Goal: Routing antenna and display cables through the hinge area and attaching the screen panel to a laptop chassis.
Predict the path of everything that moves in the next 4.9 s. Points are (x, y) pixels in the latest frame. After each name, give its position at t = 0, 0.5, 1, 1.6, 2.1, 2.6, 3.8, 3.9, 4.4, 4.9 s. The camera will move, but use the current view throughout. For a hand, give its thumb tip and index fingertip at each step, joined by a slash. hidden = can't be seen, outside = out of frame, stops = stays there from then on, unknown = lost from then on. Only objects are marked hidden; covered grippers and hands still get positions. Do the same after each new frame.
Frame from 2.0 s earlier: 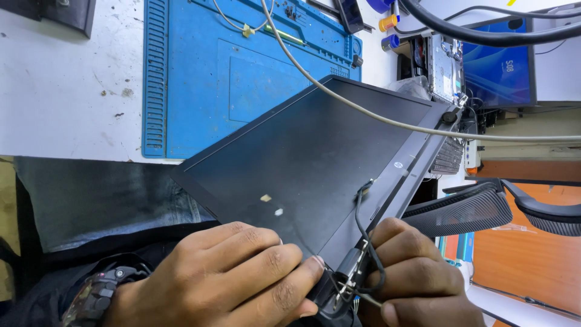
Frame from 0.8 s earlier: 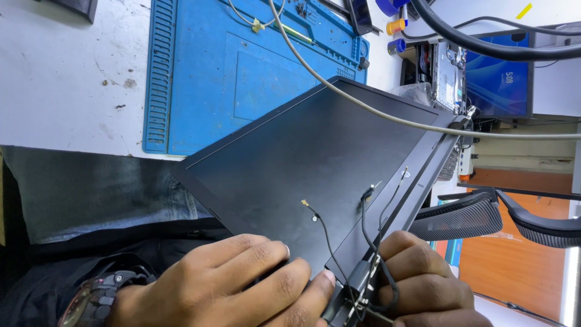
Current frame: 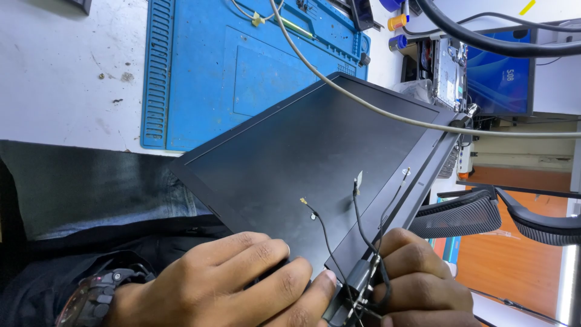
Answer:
black laptop screen assembly with cables: (318, 182) (311, 186) (305, 188) (292, 184) (289, 185) (287, 188) (301, 187) (303, 187) (298, 189) (296, 190)
flat metal pry tool: (372, 314) (386, 323) hidden hidden hidden hidden (362, 321) (367, 319) (361, 323) (358, 325)
left hand: (323, 302)/(326, 286) (327, 319)/(323, 290) (320, 310)/(311, 295) (312, 293)/(301, 291) (309, 295)/(297, 292) (304, 313)/(298, 296) (312, 304)/(308, 292) (313, 301)/(308, 294) outside/(300, 292) outside/(298, 291)
right hand: (373, 315)/(379, 323) outside (432, 312)/outside (397, 296)/outside unknown

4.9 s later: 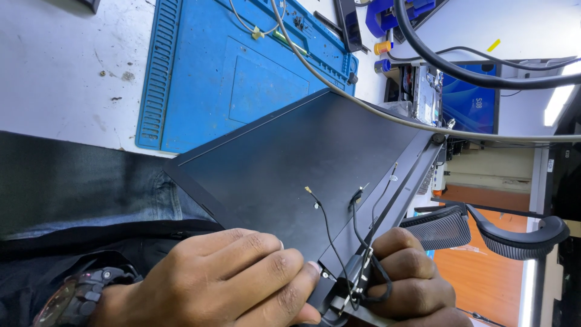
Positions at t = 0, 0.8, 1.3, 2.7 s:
right hand: (365, 290)/(369, 310) (383, 254)/(373, 312) (372, 279)/(375, 305) (372, 261)/(375, 313)

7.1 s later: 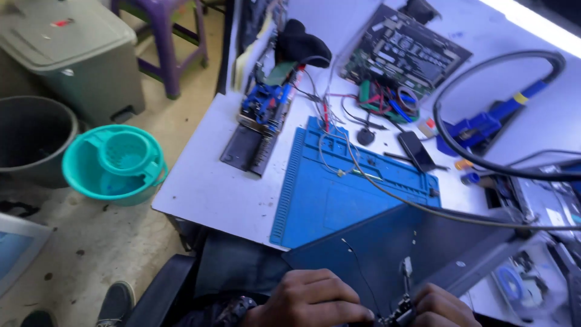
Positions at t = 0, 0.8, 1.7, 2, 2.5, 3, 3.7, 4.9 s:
black laptop screen assembly with cables: (395, 259) (373, 260) (363, 262) (364, 262) (366, 260) (365, 260) stops
left hand: (283, 213)/(281, 214) outside/(358, 317) outside/(353, 317) outside/(355, 316) outside/(359, 318) outside/(356, 313) stops

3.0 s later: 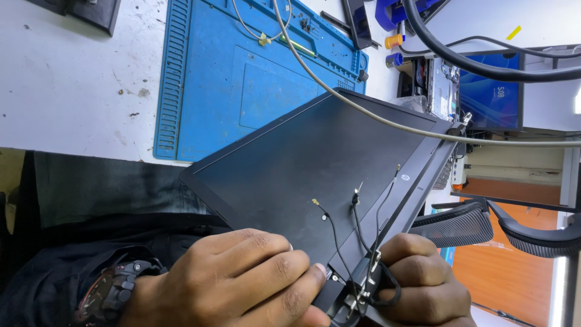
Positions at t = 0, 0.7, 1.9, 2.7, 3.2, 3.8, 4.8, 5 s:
black laptop screen assembly with cables: (322, 189) (316, 187) (314, 187) (312, 187) (311, 188) (309, 187) (328, 192) (322, 191)
left hand: (331, 323)/(317, 276) (327, 320)/(314, 278) (325, 318)/(311, 277) (323, 315)/(310, 278) (322, 315)/(308, 279) (320, 317)/(306, 277) (328, 326)/(312, 285) (324, 324)/(310, 284)
right hand: (371, 296)/(394, 323) (371, 286)/(386, 312) (358, 288)/(391, 315) (372, 303)/(389, 317) (371, 305)/(390, 318) (365, 293)/(391, 318) (375, 316)/(394, 326) (365, 306)/(382, 322)

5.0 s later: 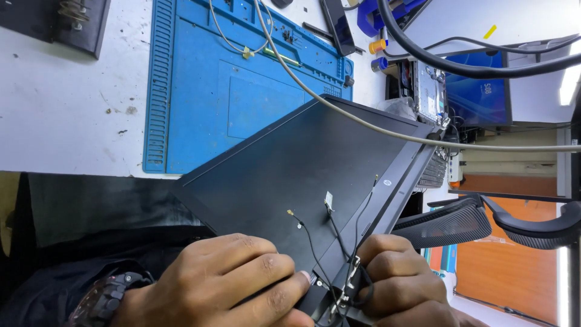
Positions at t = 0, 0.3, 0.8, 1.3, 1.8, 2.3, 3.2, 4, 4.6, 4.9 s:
black laptop screen assembly with cables: (310, 193) (307, 192) (303, 192) (301, 191) (301, 191) (295, 194) stops
left hand: (315, 323)/(302, 286) (313, 321)/(300, 284) (310, 318)/(298, 285) (306, 318)/(297, 287) (308, 318)/(295, 284) (297, 317)/(288, 282) (313, 303)/(294, 306) (307, 320)/(302, 292) stops
right hand: (358, 305)/(377, 321) (350, 311)/(373, 319) (359, 310)/(369, 319) (355, 292)/(373, 322) (360, 302)/(373, 324) (355, 311)/(371, 326) (336, 294)/(368, 326) (348, 302)/(379, 326) (363, 307)/(377, 324) (362, 304)/(382, 324)

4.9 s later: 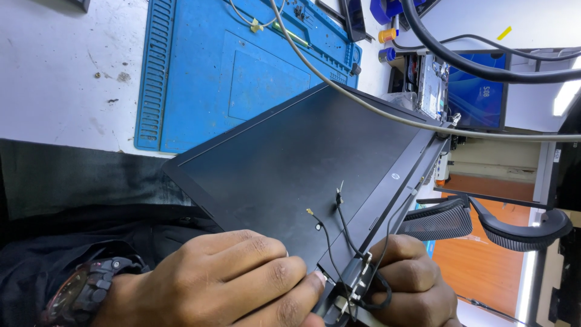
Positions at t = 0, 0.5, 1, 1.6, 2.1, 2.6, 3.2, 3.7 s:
left hand: (324, 321)/(316, 288) (323, 322)/(314, 288) (323, 321)/(315, 289) (321, 316)/(315, 287) (321, 316)/(314, 284) (324, 320)/(312, 289) (316, 300)/(312, 287) (316, 297)/(313, 288)
right hand: (375, 303)/(389, 322) (347, 297)/(389, 317) (358, 300)/(383, 318) (371, 298)/(381, 319) (371, 304)/(376, 311) (378, 302)/(380, 319) (379, 302)/(383, 318) (390, 306)/(395, 323)

